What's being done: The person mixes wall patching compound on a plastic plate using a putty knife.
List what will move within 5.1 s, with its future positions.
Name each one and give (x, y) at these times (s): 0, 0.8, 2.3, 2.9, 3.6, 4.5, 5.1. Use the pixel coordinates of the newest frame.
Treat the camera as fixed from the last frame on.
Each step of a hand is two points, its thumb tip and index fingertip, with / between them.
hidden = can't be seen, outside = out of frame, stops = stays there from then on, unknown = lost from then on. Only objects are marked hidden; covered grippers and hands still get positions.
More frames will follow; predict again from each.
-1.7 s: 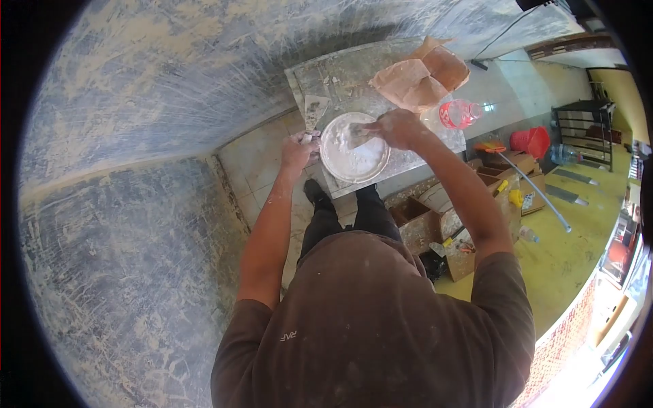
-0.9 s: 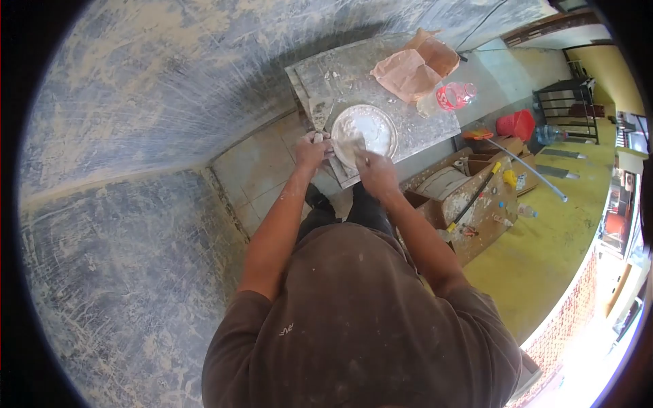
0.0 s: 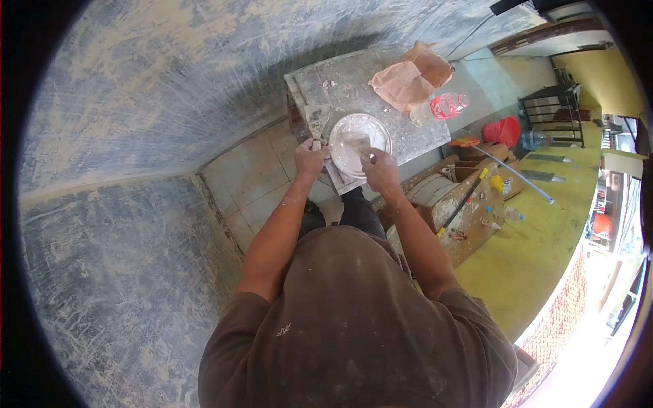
narrow putty knife: (360, 144) hidden (365, 155) (365, 155) hidden (389, 158) (364, 159)
wide putty knife with white handle: (317, 123) (407, 101) (425, 71) (449, 62) (369, 143) (353, 158) (352, 167)
left hand: (328, 146)/(325, 142) (413, 124)/(417, 117) (422, 91)/(423, 78) (424, 103)/(411, 92) (369, 163)/(376, 161) (348, 175)/(352, 170) (345, 181)/(340, 173)
right hand: (364, 153)/(365, 148) (411, 122)/(410, 112) (432, 71)/(428, 73) (468, 65)/(465, 70) (377, 156)/(376, 156) (393, 176)/(397, 163) (369, 172)/(369, 168)

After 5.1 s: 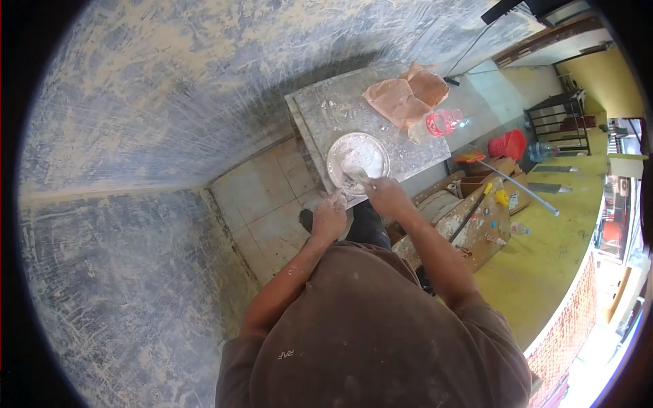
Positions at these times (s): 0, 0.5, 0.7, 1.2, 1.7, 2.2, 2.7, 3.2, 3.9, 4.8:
narrow putty knife: (360, 177) (365, 171) (380, 186) (362, 173) (367, 165) (372, 154) (384, 168) (371, 191) (367, 166) (357, 171)
wide putty knife with white handle: (347, 186) (340, 173) (344, 178) (348, 185) (361, 181) (356, 175) (348, 177) (334, 179) (338, 173) (331, 120)
left hand: (340, 199)/(336, 191) (327, 193)/(328, 190) (336, 201)/(340, 199) (351, 204)/(336, 190) (364, 208)/(349, 194) (366, 202)/(349, 191) (346, 197)/(338, 192) (321, 197)/(324, 201) (324, 192)/(328, 189) (324, 138)/(316, 120)
right hand: (363, 190)/(365, 186) (375, 182)/(373, 178) (390, 204)/(389, 191) (377, 185)/(373, 179) (376, 171)/(373, 164) (388, 162)/(381, 169) (398, 190)/(389, 190) (390, 207)/(380, 195) (386, 178)/(376, 170) (366, 185)/(360, 182)

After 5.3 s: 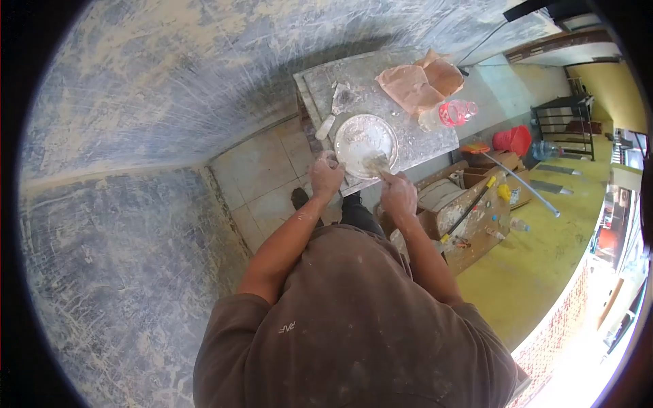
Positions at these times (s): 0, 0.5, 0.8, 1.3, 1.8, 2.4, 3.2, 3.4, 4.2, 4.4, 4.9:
narrow putty knife: (377, 165) (380, 146) (392, 145) (370, 151) (367, 171) (371, 168) (370, 148) (368, 143) (371, 149) (375, 145) (383, 162)
left hand: (343, 165)/(334, 154) (337, 161)/(332, 148) (336, 158)/(335, 145) (338, 159)/(335, 146) (342, 164)/(339, 150) (342, 164)/(339, 149) (339, 159)/(339, 141) stops
right hand: (387, 179)/(383, 172) (398, 153)/(389, 151) (408, 152)/(398, 150) (386, 156)/(377, 154) (368, 185)/(367, 178) (372, 183)/(370, 177) (379, 158)/(376, 152) (379, 153)/(375, 148) (376, 162)/(373, 155) (380, 155)/(377, 149) (390, 173)/(388, 168)

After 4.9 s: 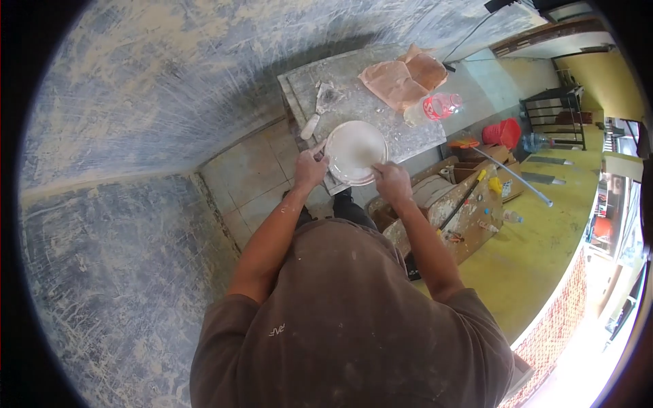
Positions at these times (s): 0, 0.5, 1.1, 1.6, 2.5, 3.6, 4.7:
narrow putty knife: (369, 159) (367, 145) (366, 144) (370, 138) (369, 153) (356, 151) (354, 162)
right hand: (376, 169)/(374, 164) (379, 157)/(376, 151) (387, 148)/(375, 145) (387, 135)/(380, 138) (387, 157)/(378, 156) (363, 163)/(360, 161) (361, 176)/(359, 168)

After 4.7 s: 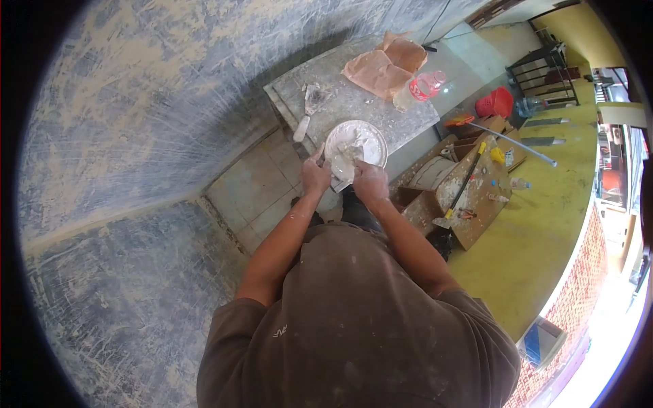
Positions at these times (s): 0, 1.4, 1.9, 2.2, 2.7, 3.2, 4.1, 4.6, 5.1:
narrow putty knife: (353, 156) (370, 164) (360, 144) (354, 143) (350, 154) (347, 164) (363, 140) (383, 146) (351, 135)
right hand: (362, 168)/(359, 161) (376, 178)/(374, 173) (382, 146)/(373, 146) (375, 138)/(364, 141) (361, 164)/(357, 162) (348, 175)/(348, 168) (383, 147)/(373, 140) (402, 158)/(392, 150) (369, 129)/(356, 132)

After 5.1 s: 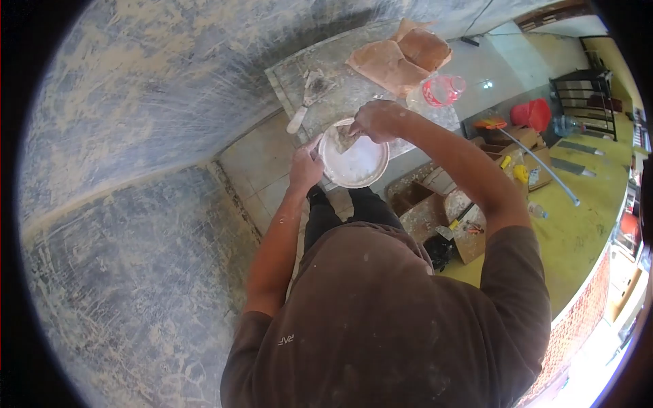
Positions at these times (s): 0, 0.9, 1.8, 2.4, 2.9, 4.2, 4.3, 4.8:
round white plastic plate: (353, 153) (350, 155) (363, 153) (353, 144) (352, 146) (346, 141) stops
narrow putty knife: (346, 136) (345, 148) (363, 148) (370, 153) (357, 135) (352, 134) (353, 139) (352, 148)
left hand: (317, 157)/(319, 137) (320, 162)/(319, 139) (329, 153)/(327, 141) (324, 151)/(323, 142) (328, 159)/(326, 150) stops
right hand: (367, 132)/(353, 133) (356, 161)/(350, 152) (372, 167)/(367, 153) (383, 169)/(379, 159) (364, 155)/(357, 145) (358, 150)/(359, 146) (357, 150)/(352, 158) (352, 155)/(358, 167)

